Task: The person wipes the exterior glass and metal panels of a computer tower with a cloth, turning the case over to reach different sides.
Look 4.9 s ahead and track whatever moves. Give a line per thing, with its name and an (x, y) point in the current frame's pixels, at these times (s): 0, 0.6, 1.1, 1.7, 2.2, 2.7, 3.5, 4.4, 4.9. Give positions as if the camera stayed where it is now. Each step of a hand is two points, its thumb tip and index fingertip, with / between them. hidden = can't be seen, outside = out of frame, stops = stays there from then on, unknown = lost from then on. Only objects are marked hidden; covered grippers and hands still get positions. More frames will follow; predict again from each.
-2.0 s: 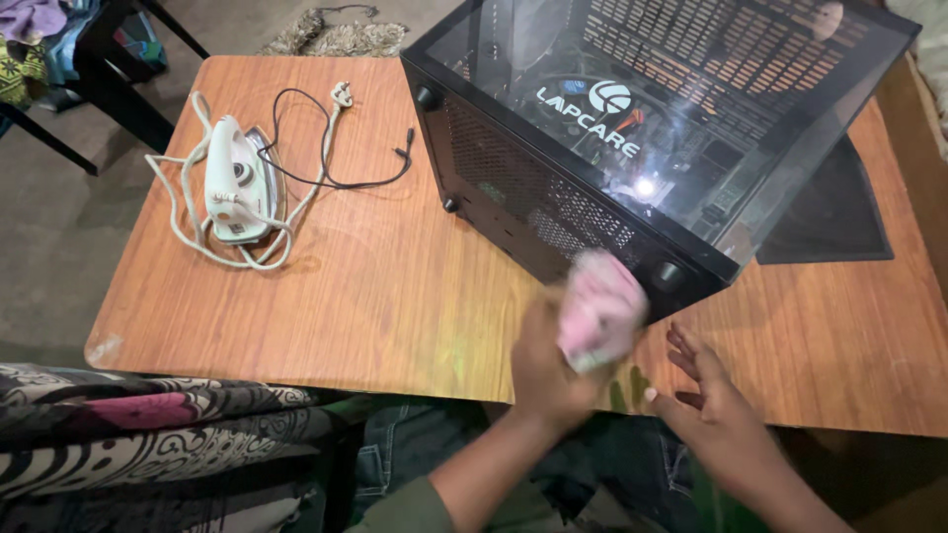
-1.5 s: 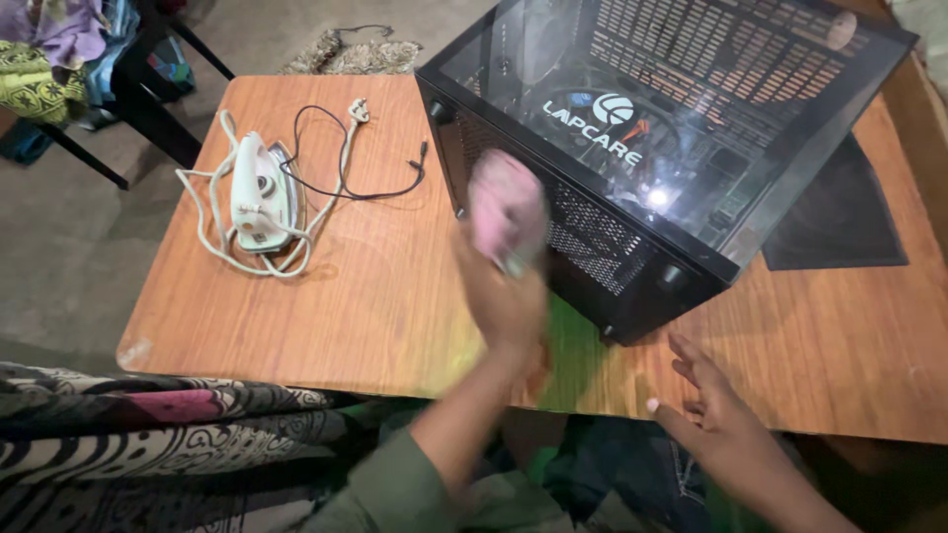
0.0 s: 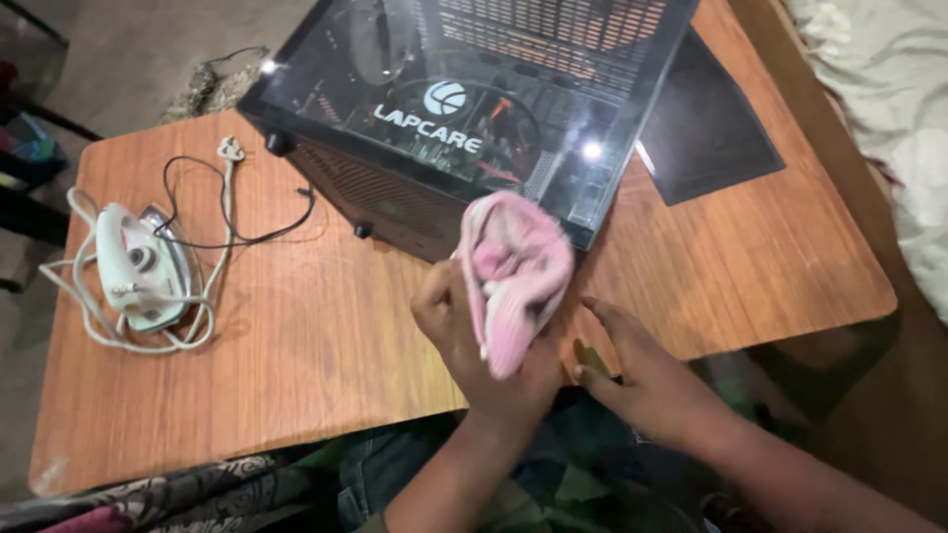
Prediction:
pink and white checked cloth: (512, 274) (448, 257) (376, 249) (382, 268) (442, 259) (359, 241) (378, 214) (409, 235) (337, 210)
left hand: (549, 307)/(520, 279) (503, 281)/(461, 264) (402, 258)/(351, 245) (402, 274)/(361, 261) (484, 292)/(426, 275) (378, 241)/(333, 243) (426, 231)/(364, 229) (424, 259)/(381, 222) (373, 214)/(331, 199)
right hand: (578, 369)/(591, 295) (583, 388)/(583, 311) (595, 430)/(573, 366) (595, 404)/(582, 343) (610, 245)/(578, 174) (603, 252)/(584, 188) (608, 239)/(587, 181) stops

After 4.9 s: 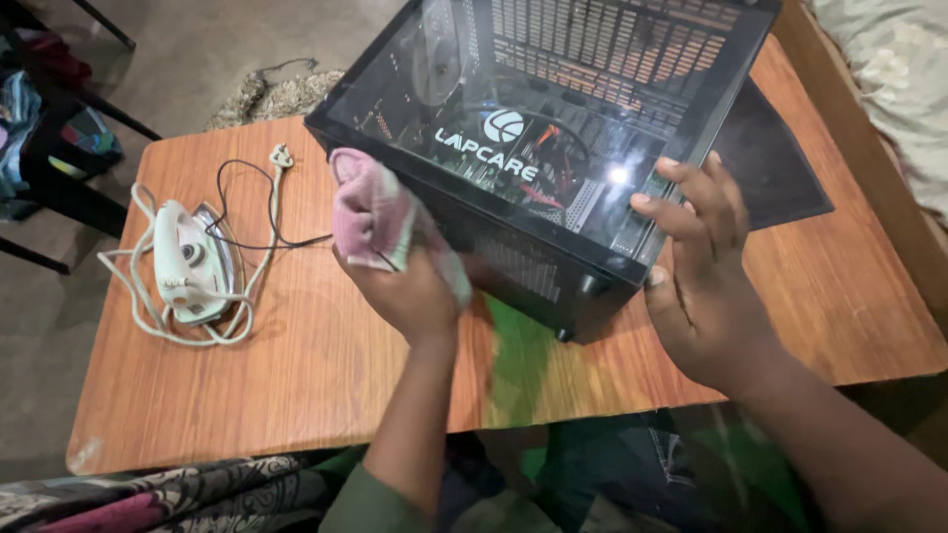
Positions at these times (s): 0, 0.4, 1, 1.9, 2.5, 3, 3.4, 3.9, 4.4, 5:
pink and white checked cloth: (385, 219) (554, 277) (638, 205) (669, 166) (464, 66) (510, 138) (432, 129) (412, 240) (523, 316) (586, 359)
left hand: (419, 225)/(380, 209) (558, 310)/(508, 254) (563, 253)/(572, 200) (640, 203)/(610, 192) (455, 106)/(423, 83) (495, 187)/(463, 176) (453, 184)/(415, 149) (431, 230)/(386, 222) (546, 321)/(513, 299) (599, 356)/(582, 340)
right hand: (654, 270)/(641, 204) (653, 273)/(644, 210) (646, 274)/(670, 189) (645, 275)/(670, 196) (647, 279)/(663, 205) (648, 281)/(660, 210) (658, 289)/(670, 215) (656, 285)/(667, 205) (651, 279)/(658, 203) (658, 273)/(667, 199)

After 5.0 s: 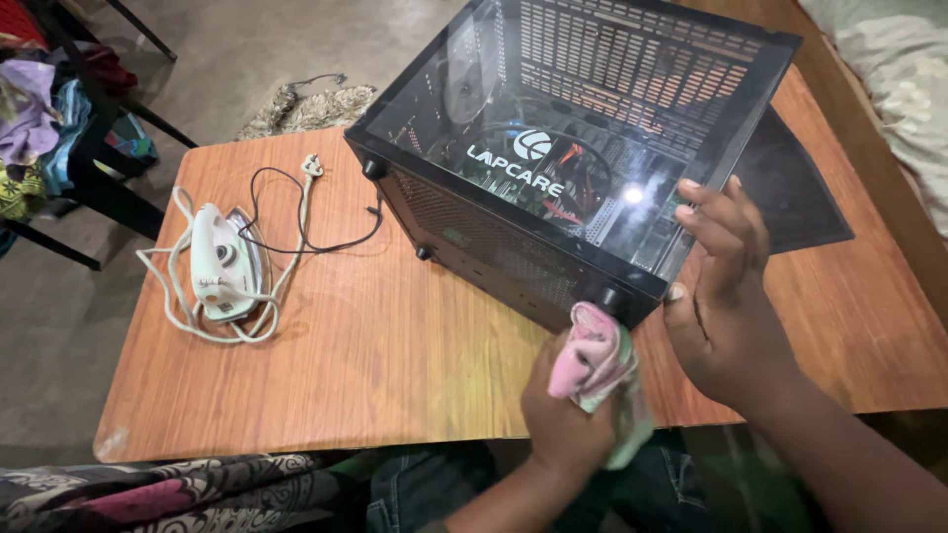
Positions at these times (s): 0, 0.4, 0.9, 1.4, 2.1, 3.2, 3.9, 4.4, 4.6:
pink and white checked cloth: (598, 367) (451, 286) (516, 333) (532, 346) (805, 190) (677, 290) (612, 228) (672, 117) (603, 226)
left hand: (612, 365)/(596, 348) (437, 259)/(423, 256) (514, 312)/(493, 300) (622, 382)/(570, 299) (577, 87)/(554, 57) (547, 90)/(545, 67) (529, 73)/(526, 58) (532, 76)/(527, 66) (523, 79)/(524, 64)
right hand: (672, 286)/(684, 215) (671, 287)/(680, 215) (667, 287)/(676, 213) (622, 442)/(630, 344) (758, 217)/(807, 154) (695, 349)/(699, 234) (645, 305)/(603, 194) (657, 142)/(656, 82) (630, 297)/(589, 197)

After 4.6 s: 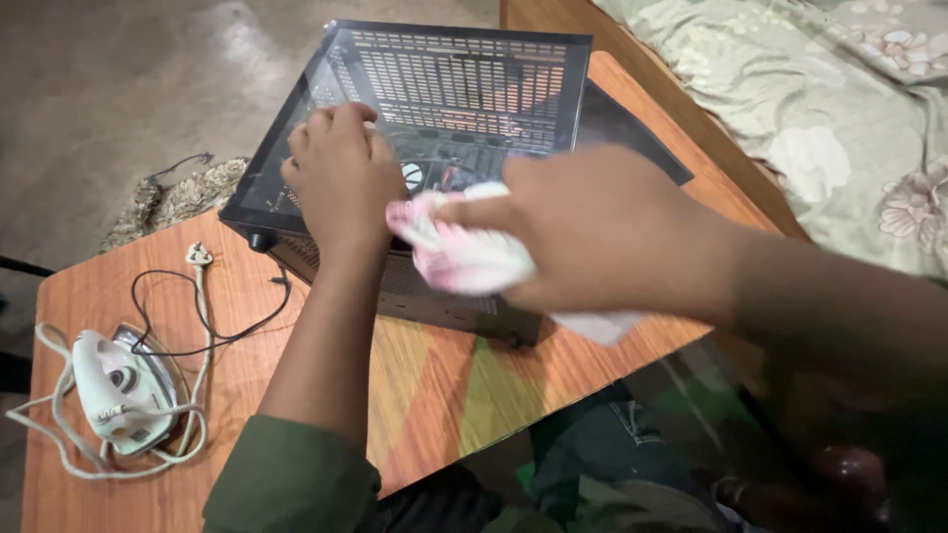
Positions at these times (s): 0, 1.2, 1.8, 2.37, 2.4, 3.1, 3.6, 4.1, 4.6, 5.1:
pink and white checked cloth: (467, 244) (602, 170) (583, 388) (645, 247) (647, 248) (669, 239) stops
black computer tower with glass panel: (430, 175) (430, 175) (430, 175) (430, 175) (430, 175) (436, 177) (434, 183) (431, 192) (411, 228) (388, 293)
left hand: (371, 133)/(368, 119) (388, 144)/(382, 120) (392, 146)/(382, 122) (389, 148)/(372, 122) (389, 147)/(372, 121) (267, 150)/(271, 199) (277, 138)/(280, 186) (261, 147)/(270, 198) (208, 212)/(216, 235) (174, 332)/(199, 328)
right hand: (513, 296)/(454, 221) (589, 159)/(589, 168) (576, 364)/(568, 338) (651, 239)/(652, 213) (649, 239)/(650, 212) (571, 150)/(550, 156) (530, 165)/(516, 176) (538, 165)/(525, 179) (573, 160)/(557, 174) (601, 137)/(551, 149)

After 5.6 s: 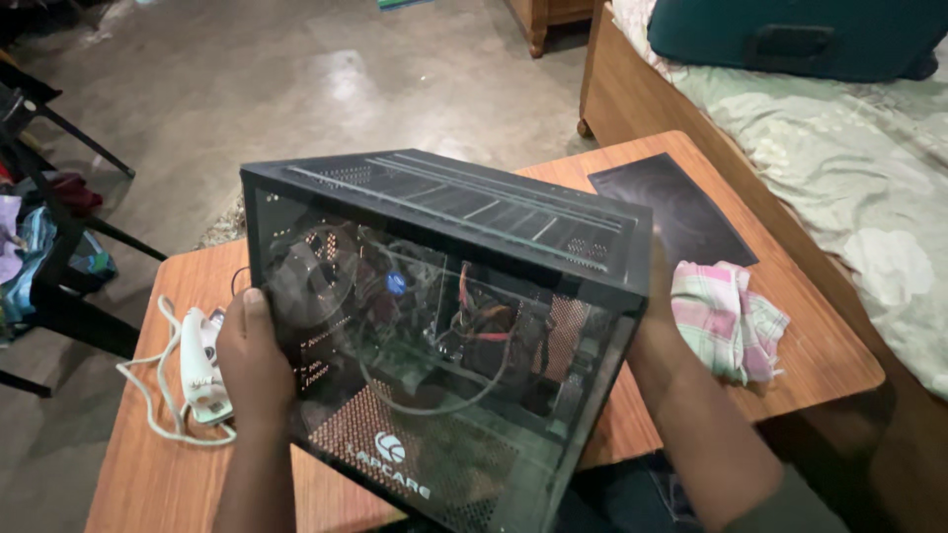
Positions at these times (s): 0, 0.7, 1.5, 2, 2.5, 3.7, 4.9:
black computer tower with glass panel: (441, 326) (450, 310) (444, 336) (511, 290) (525, 253) (507, 237) (492, 244)
left hand: (251, 295)/(279, 302) (252, 275)/(292, 266) (198, 321)/(229, 294) (278, 365)/(320, 370) (349, 397)/(390, 364) (327, 150)/(370, 151) (316, 335)/(345, 313)
right hand: (652, 221)/(609, 213) (623, 292)/(585, 288) (603, 347)/(569, 346) (574, 236)/(554, 243) (526, 190)/(512, 202) (697, 277)/(674, 246) (618, 76)/(576, 89)

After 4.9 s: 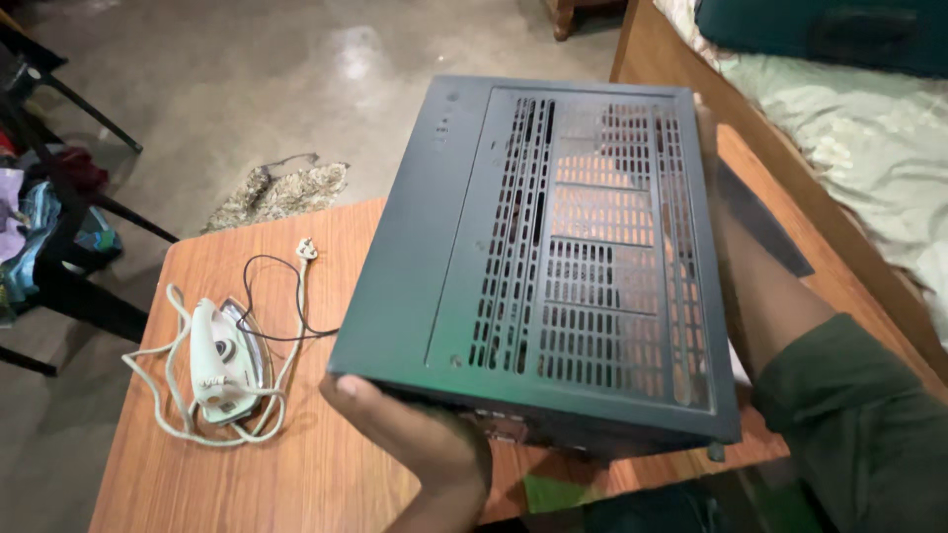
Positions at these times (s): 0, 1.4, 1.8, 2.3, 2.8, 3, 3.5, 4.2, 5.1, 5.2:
black computer tower with glass panel: (545, 274) (544, 288) (550, 287) (528, 277) (529, 276) (530, 278) (529, 277) (521, 276) (525, 293) (525, 292)
left hand: (346, 385)/(375, 349) (364, 258)/(423, 252) (362, 295)/(414, 259) (361, 309)/(405, 259) (388, 324)/(358, 262) (402, 337)/(366, 256) (399, 340)/(364, 260) (405, 347)/(364, 266) (401, 353)/(364, 265) (400, 355)/(363, 267)
right hand: (693, 78)/(635, 88) (711, 290)/(653, 257) (703, 239)/(649, 232) (670, 200)/(627, 211) (673, 195)/(629, 205) (699, 216)/(642, 227) (721, 246)/(672, 236) (719, 228)/(665, 222) (664, 347)/(693, 320) (662, 352)/(683, 329)

